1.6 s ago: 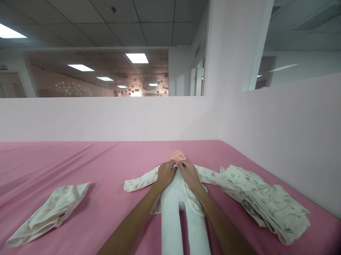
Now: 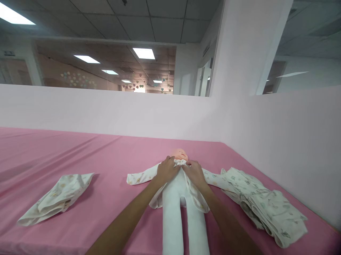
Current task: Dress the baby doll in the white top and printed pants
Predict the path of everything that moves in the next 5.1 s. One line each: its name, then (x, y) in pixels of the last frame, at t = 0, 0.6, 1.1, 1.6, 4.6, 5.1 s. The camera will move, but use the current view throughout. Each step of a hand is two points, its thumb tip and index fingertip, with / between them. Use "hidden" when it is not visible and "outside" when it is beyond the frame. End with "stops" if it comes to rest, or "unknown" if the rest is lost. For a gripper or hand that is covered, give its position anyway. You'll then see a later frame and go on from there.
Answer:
white long-sleeved baby top: (181, 172) (181, 172) (184, 171) (183, 172) (151, 171) (174, 164)
left hand: (179, 165)/(176, 161) (175, 161)/(176, 162) (176, 160)/(176, 159) (177, 161)/(177, 162) (177, 162)/(179, 161) (174, 170)/(175, 168)

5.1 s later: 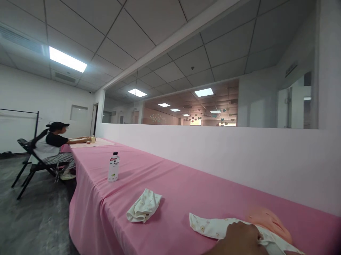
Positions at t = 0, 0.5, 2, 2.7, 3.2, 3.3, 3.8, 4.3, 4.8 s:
white long-sleeved baby top: (261, 237) (274, 253) (277, 252) (278, 252) (279, 253) (278, 252) outside outside outside
left hand: (263, 251)/(263, 247) (260, 242)/(263, 239) outside (273, 254)/outside (274, 253)/outside (273, 252)/outside outside outside outside

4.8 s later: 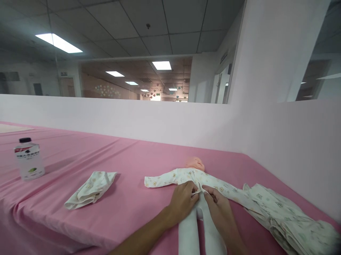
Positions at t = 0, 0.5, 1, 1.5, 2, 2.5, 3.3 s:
right hand: (207, 191)/(202, 188) (202, 193)/(198, 190) (204, 193)/(200, 191) (203, 196)/(198, 191) (203, 202)/(197, 188) (202, 204)/(199, 187) (200, 207)/(199, 188)

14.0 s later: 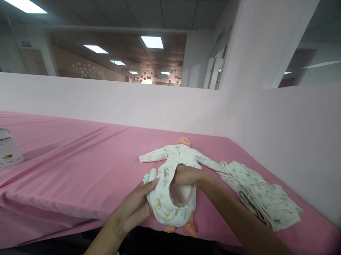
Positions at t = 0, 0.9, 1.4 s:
baby doll: (182, 164) (182, 164) (180, 172)
printed baby pants: (169, 197) (142, 208) (148, 220)
left hand: (158, 179)/(167, 177) (143, 200)/(142, 192) (145, 205)/(151, 193)
right hand: (169, 184)/(165, 188) (178, 201)/(163, 199) (169, 189)/(156, 183)

